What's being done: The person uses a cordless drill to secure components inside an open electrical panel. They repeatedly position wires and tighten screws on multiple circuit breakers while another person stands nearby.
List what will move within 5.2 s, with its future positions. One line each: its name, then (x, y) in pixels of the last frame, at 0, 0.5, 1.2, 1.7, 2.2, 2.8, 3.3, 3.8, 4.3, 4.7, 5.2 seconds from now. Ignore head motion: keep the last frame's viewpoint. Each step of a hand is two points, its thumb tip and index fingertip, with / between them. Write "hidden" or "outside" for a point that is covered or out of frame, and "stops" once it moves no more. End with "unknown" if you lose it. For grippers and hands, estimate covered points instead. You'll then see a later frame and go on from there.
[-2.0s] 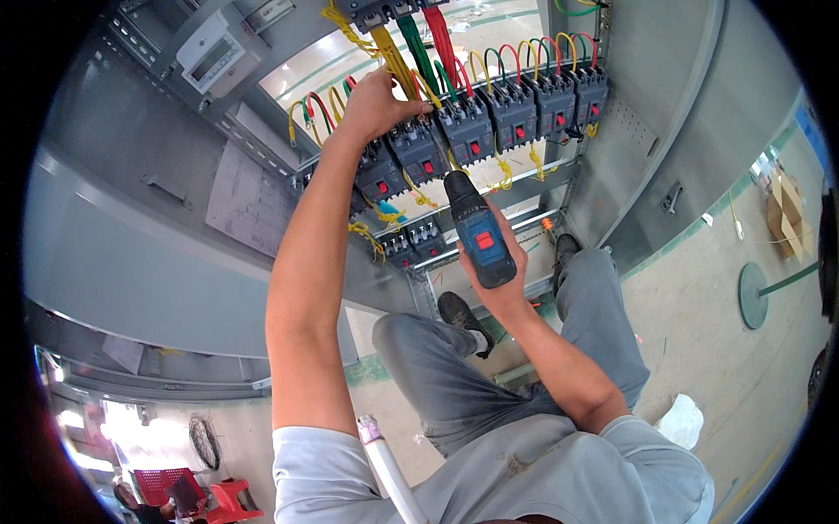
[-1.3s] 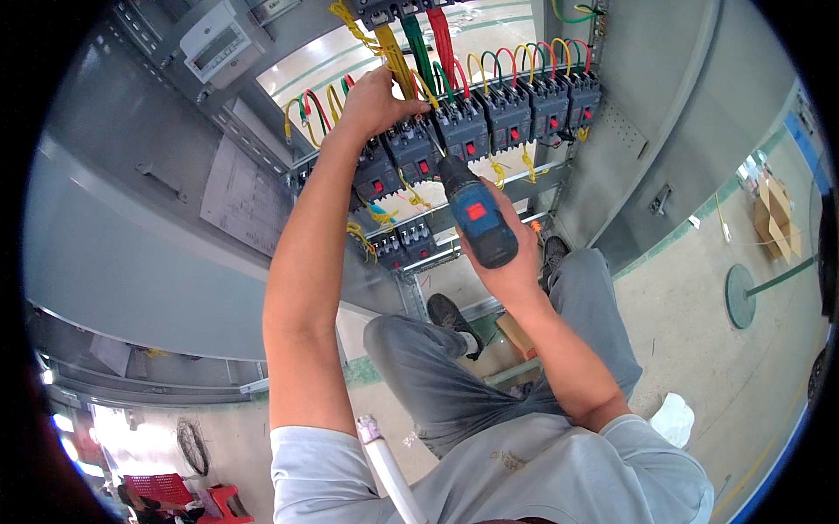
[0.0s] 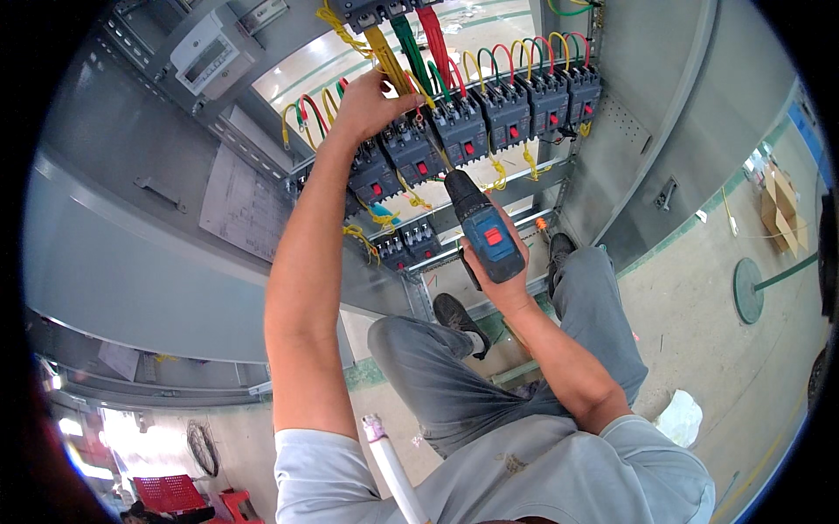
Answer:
blue and black cordless drill: (486, 228) (487, 228) (487, 228) (488, 229) (481, 230) (490, 223) (469, 226) (468, 226) (470, 218) stops
left hand: (422, 100)/(401, 81) (420, 105)/(400, 84) (419, 107)/(402, 82) (420, 108)/(403, 85) (421, 106)/(400, 84) (420, 108)/(404, 87) (420, 106)/(400, 85) (420, 108)/(401, 84) (422, 107)/(402, 85) (423, 105)/(402, 85) (418, 82)/(406, 85)
right hand: (465, 243)/(488, 199) (466, 244)/(488, 199) (465, 247)/(487, 200) (465, 246)/(489, 200) (464, 246)/(486, 198) (464, 251)/(485, 203) (461, 251)/(475, 207) (457, 250)/(472, 217) (456, 245)/(470, 214) (456, 243)/(471, 210) (459, 241)/(472, 200)

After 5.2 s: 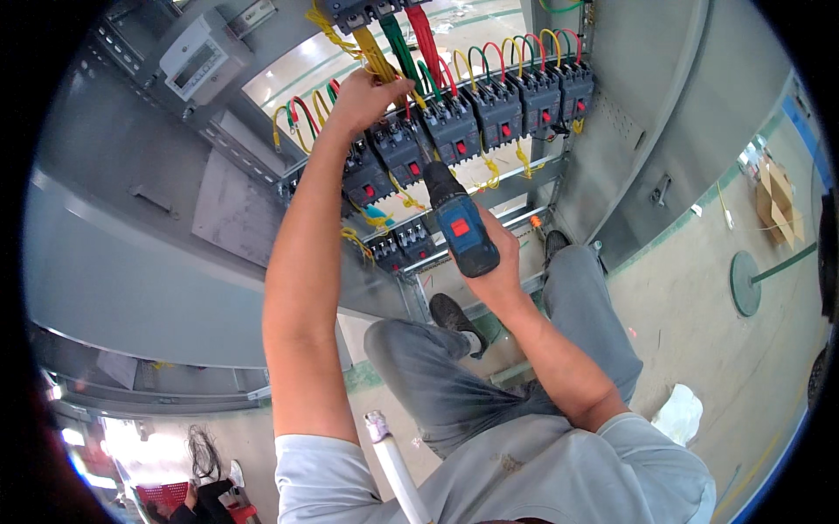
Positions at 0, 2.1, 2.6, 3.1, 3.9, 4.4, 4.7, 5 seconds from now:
blue and black cordless drill: (459, 220) (445, 223) (447, 233) (453, 232) (454, 235) stops
left hand: (409, 82)/(397, 86) (382, 105)/(374, 78) (387, 110)/(375, 79) (388, 116)/(380, 81) stops
right hand: (453, 241)/(466, 200) (432, 243)/(455, 190) (437, 247)/(461, 196) (439, 248)/(463, 197) (440, 252)/(465, 201) (443, 254)/(467, 201) (444, 254)/(467, 199) (445, 248)/(468, 199)

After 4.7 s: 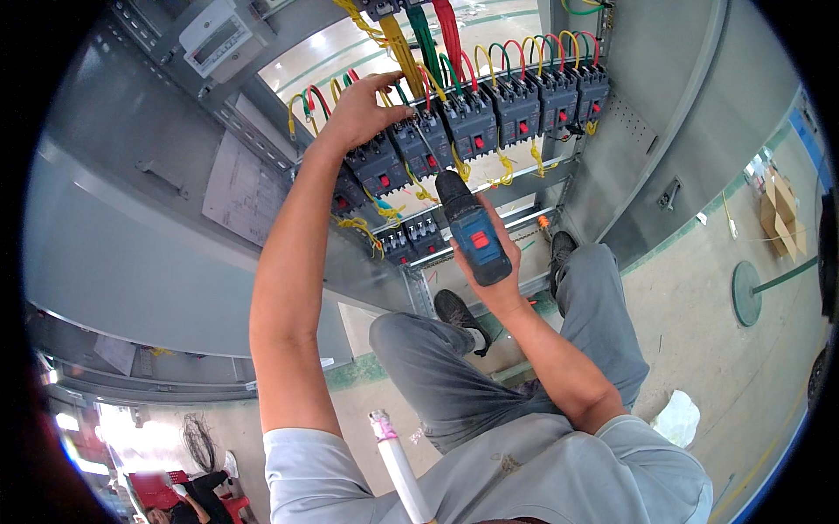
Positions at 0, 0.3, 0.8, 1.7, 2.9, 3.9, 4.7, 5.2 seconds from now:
blue and black cordless drill: (475, 229) (475, 226) (466, 222) (460, 216) (448, 225) (450, 228) (456, 235) (456, 204)
left hand: (409, 112)/(397, 75) (409, 112)/(398, 73) (408, 110)/(399, 72) (401, 102)/(393, 68) (395, 96)/(387, 70) (396, 106)/(389, 83) stops
right hand: (457, 247)/(483, 193) (458, 240)/(483, 192) (455, 246)/(469, 206) (452, 236)/(468, 197) (432, 240)/(458, 191) (437, 248)/(464, 192) (445, 252)/(470, 198) (462, 235)/(465, 163)

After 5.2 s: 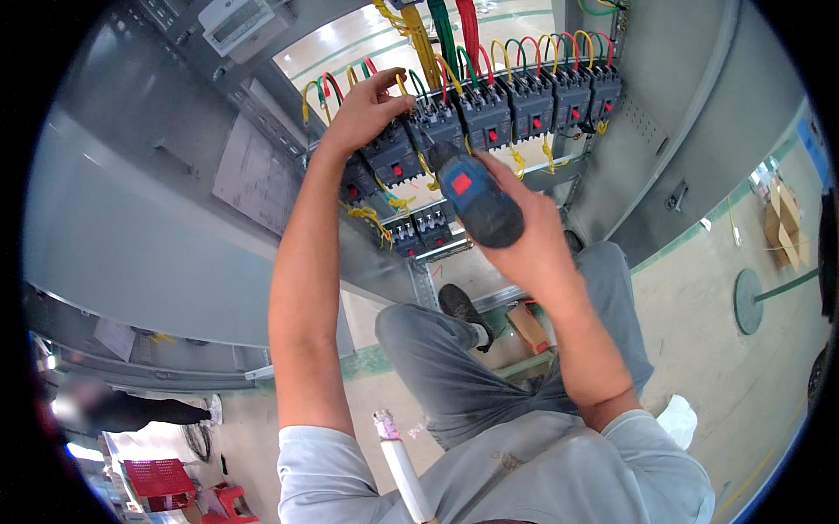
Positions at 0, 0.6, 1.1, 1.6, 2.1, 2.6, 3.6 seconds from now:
blue and black cordless drill: (472, 194) (472, 198) (457, 219) (461, 222) (468, 223) (470, 225) (450, 231)
right hand: (477, 225)/(482, 154) (467, 219)/(478, 156) (452, 243)/(473, 179) (456, 243)/(479, 185) (461, 246)/(481, 187) (463, 247)/(483, 190) (449, 248)/(467, 196)

